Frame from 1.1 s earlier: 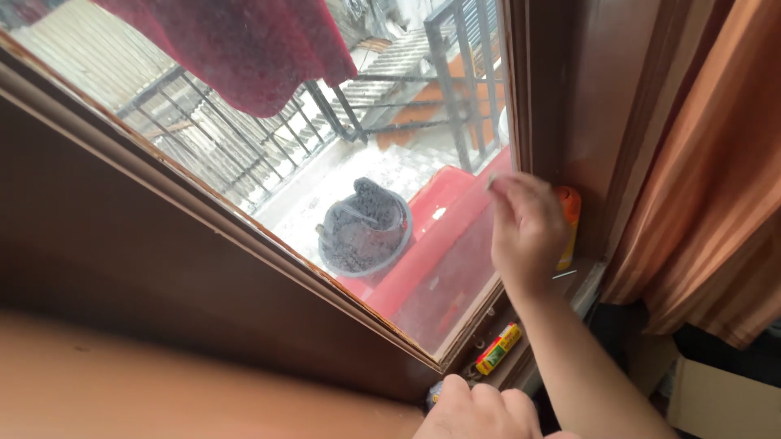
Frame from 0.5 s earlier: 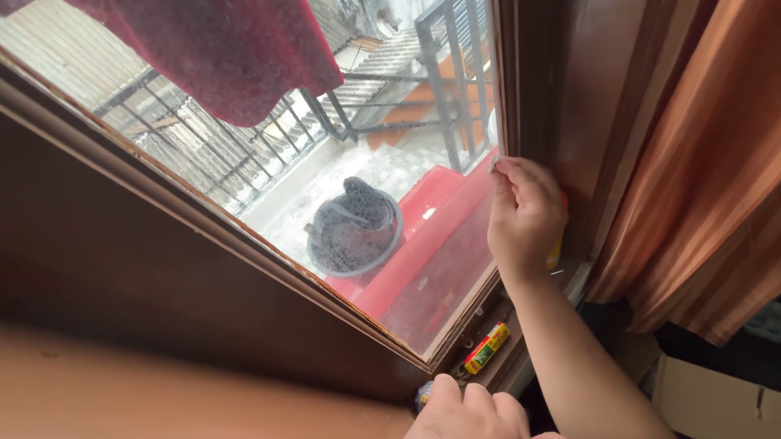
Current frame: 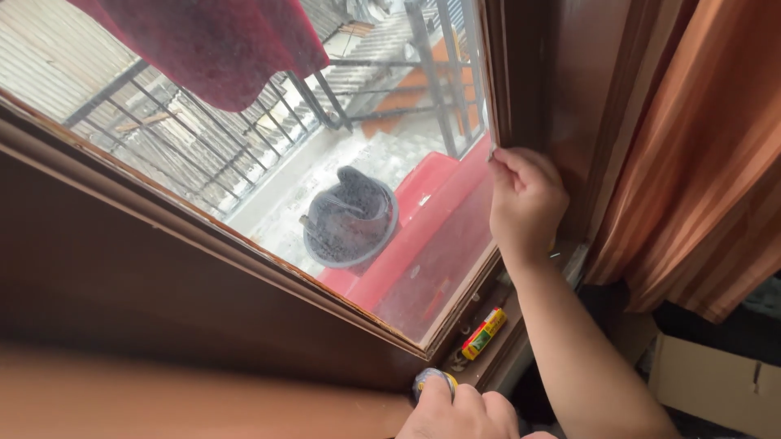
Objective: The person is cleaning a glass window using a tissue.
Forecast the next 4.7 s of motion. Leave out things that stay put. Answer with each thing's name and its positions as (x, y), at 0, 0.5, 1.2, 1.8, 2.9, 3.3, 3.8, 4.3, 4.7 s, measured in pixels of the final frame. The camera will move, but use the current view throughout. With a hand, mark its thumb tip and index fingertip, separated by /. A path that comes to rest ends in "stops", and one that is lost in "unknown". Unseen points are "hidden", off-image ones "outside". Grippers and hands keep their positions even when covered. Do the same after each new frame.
small white tissue wad: (492, 154) (465, 217) (395, 298) (426, 297) (414, 327) (466, 284) (447, 308) (446, 318) (501, 254)
spray bottle with blue head: hidden hidden hidden hidden (484, 436) (482, 434) (480, 429) (475, 423) (509, 421)
left hand: outside/(471, 429) (476, 430)/(462, 437) (469, 435)/(450, 427) outside/(442, 422) (457, 399)/(440, 383) (461, 394)/(445, 383) (459, 389)/(444, 375) (457, 388)/(440, 375) (481, 371)/(437, 343)
right hand: (486, 168)/(495, 162) (459, 236)/(464, 227) (411, 299)/(411, 292) (440, 304)/(438, 296) (423, 341)/(426, 330) (465, 298)/(468, 289) (456, 312)/(458, 304) (456, 322)/(456, 315) (502, 264)/(505, 259)

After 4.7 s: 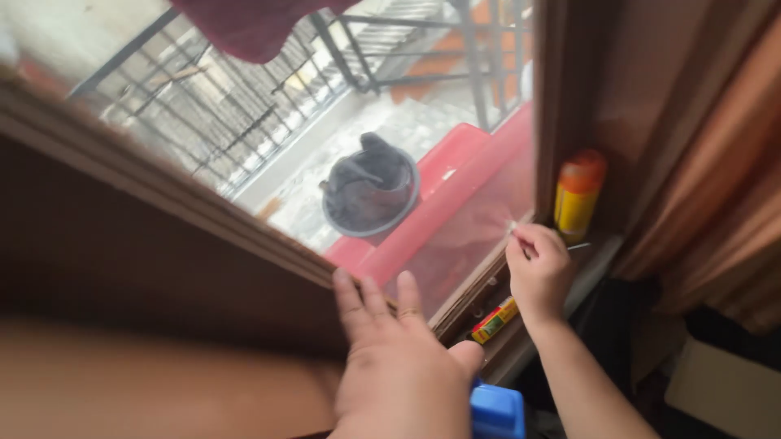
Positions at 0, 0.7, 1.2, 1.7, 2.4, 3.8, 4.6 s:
small white tissue wad: (510, 228) (494, 240) (516, 203) (512, 205) (509, 180) (476, 24) (372, 190)
spray bottle with blue head: (497, 411) (491, 406) (492, 402) (494, 402) (493, 397) (499, 394) (506, 381)
left hand: (472, 356)/(428, 319) (457, 352)/(431, 336) (458, 353)/(435, 339) (470, 344)/(436, 308) (466, 351)/(447, 327) (477, 356)/(457, 336) (491, 346)/(462, 292)
right hand: (510, 239)/(513, 233) (500, 242)/(503, 236) (518, 211)/(522, 205) (511, 210)/(515, 203) (512, 183)/(512, 176) (473, 55)/(466, 50) (411, 171)/(390, 170)

